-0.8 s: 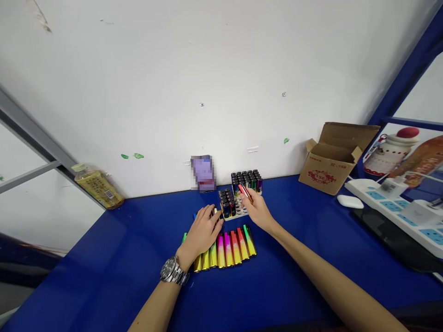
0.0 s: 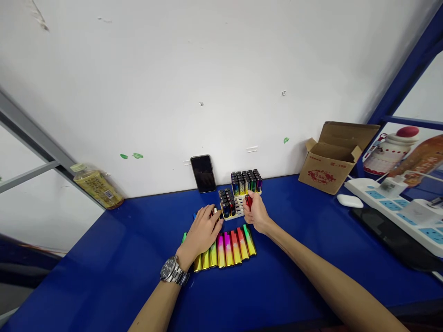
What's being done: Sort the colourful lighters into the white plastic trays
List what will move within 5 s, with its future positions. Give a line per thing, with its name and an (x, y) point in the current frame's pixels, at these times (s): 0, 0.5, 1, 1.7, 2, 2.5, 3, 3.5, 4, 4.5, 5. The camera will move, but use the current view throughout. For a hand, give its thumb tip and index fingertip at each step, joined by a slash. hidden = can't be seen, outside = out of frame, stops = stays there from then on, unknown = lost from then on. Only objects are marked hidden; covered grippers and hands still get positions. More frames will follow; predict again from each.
red and gold lighter: (249, 202) (249, 202) (246, 191) (235, 193) stops
green and gold lighter: (249, 241) (249, 241) (249, 241) (249, 241) (249, 241) (249, 239) (249, 221) (251, 193) (255, 198) stops
left hand: (221, 219)/(222, 211) (221, 219)/(222, 211) (221, 219)/(221, 211) (222, 218)/(220, 212) (210, 204)/(210, 210) (198, 174)/(199, 180) (210, 204)/(211, 209) stops
right hand: (249, 188)/(249, 206) (249, 190)/(248, 205) (244, 188)/(243, 193) (237, 191)/(235, 199) (235, 191)/(239, 201) (242, 228)/(253, 237) (248, 224)/(250, 229) (245, 191)/(247, 196) (244, 196)/(253, 206) stops

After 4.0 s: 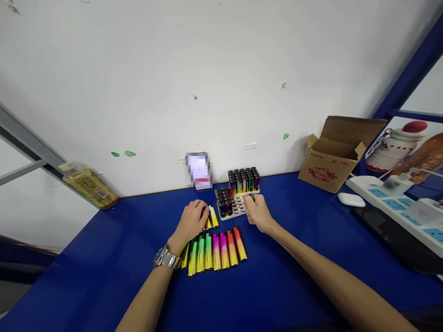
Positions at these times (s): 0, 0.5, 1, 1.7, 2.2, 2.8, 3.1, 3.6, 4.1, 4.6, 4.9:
green and gold lighter: (252, 198) (253, 199) (253, 198) (247, 194) (238, 192) (234, 194) (230, 196) stops
red and gold lighter: (239, 243) (239, 243) (239, 243) (239, 243) (239, 243) (239, 243) (239, 243) (244, 228) (246, 200) stops
left hand: (208, 207)/(208, 212) (208, 207)/(208, 211) (208, 207)/(208, 212) (208, 207)/(208, 211) (208, 207)/(208, 211) (208, 207)/(208, 212) (207, 207)/(208, 212) (221, 208)/(211, 187) (227, 213)/(217, 190) (228, 217)/(220, 193) (228, 217)/(220, 194)
right hand: (241, 196)/(250, 206) (242, 196)/(250, 207) (242, 196)/(250, 207) (250, 185)/(243, 188) (232, 192)/(238, 199) (236, 195)/(238, 204) (237, 222)/(245, 230) (246, 230)/(247, 231) (243, 194)/(244, 200) (246, 188)/(247, 203) (245, 190)/(247, 205)

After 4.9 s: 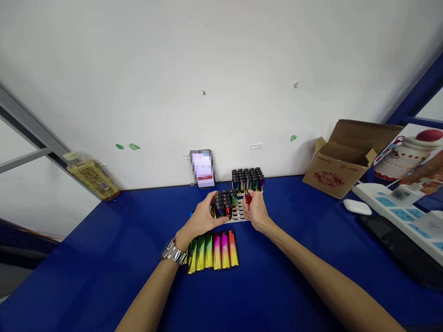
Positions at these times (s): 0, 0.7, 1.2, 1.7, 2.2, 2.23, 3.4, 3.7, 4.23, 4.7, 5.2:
red and gold lighter: (248, 198) (248, 200) (244, 198) (238, 202) (234, 204) stops
coral red and gold lighter: (233, 249) (233, 249) (233, 249) (233, 249) (233, 249) (233, 249) (245, 205) stops
right hand: (248, 191)/(250, 205) (247, 191)/(248, 206) (246, 188)/(242, 194) (240, 199)/(233, 200) (235, 207)/(242, 213) (234, 211)/(242, 219) (243, 196)/(239, 204) (250, 189)/(246, 210) (248, 195)/(247, 211) stops

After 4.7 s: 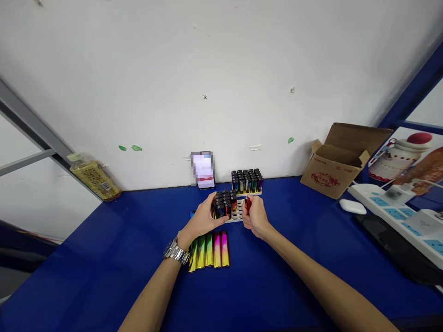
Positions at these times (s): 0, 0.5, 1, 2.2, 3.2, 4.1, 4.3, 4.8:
coral red and gold lighter: (248, 205) (248, 205) (241, 198) (235, 205) stops
magenta and gold lighter: (225, 249) (225, 249) (225, 249) (225, 248) (249, 199) (251, 206) stops
right hand: (247, 198)/(247, 211) (248, 196)/(246, 211) (243, 198)/(241, 199) (221, 254)/(226, 230) (243, 198)/(245, 203) (251, 196)/(251, 214) stops

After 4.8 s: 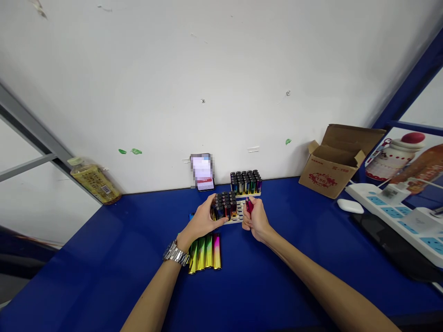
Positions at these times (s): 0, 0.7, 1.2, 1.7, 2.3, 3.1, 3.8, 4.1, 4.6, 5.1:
magenta and gold lighter: (250, 207) (245, 199) (238, 208) (236, 211) stops
magenta and gold lighter: (217, 252) (217, 252) (217, 252) (217, 252) (216, 252) (230, 230) (254, 209) stops
right hand: (250, 197)/(251, 215) (246, 198)/(242, 198) (239, 208)/(235, 210) (238, 209)/(240, 215) (220, 251)/(222, 249) (231, 236)/(220, 220) (244, 199)/(251, 216) (244, 203)/(253, 217) stops

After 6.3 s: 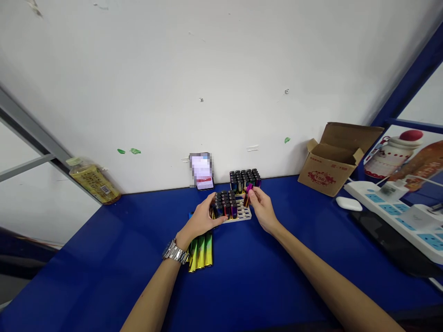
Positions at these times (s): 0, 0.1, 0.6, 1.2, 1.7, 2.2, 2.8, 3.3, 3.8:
magenta and gold lighter: (248, 194) (246, 193) (240, 195) stops
white and gold lighter: hidden hidden hidden (214, 216) (208, 195) (248, 196) (251, 200) stops
left hand: (229, 215)/(224, 193) (229, 215)/(224, 193) (228, 216)/(224, 194) (223, 230)/(214, 194) (214, 205)/(201, 175) (230, 212)/(222, 187) (212, 198)/(216, 197) stops
right hand: (249, 191)/(246, 193) (244, 193)/(246, 192) (239, 196)/(238, 195) (241, 199)/(236, 190) (245, 197)/(240, 195) (242, 197)/(244, 201) (251, 192)/(254, 207) (250, 195)/(253, 205) (251, 196)/(253, 207)

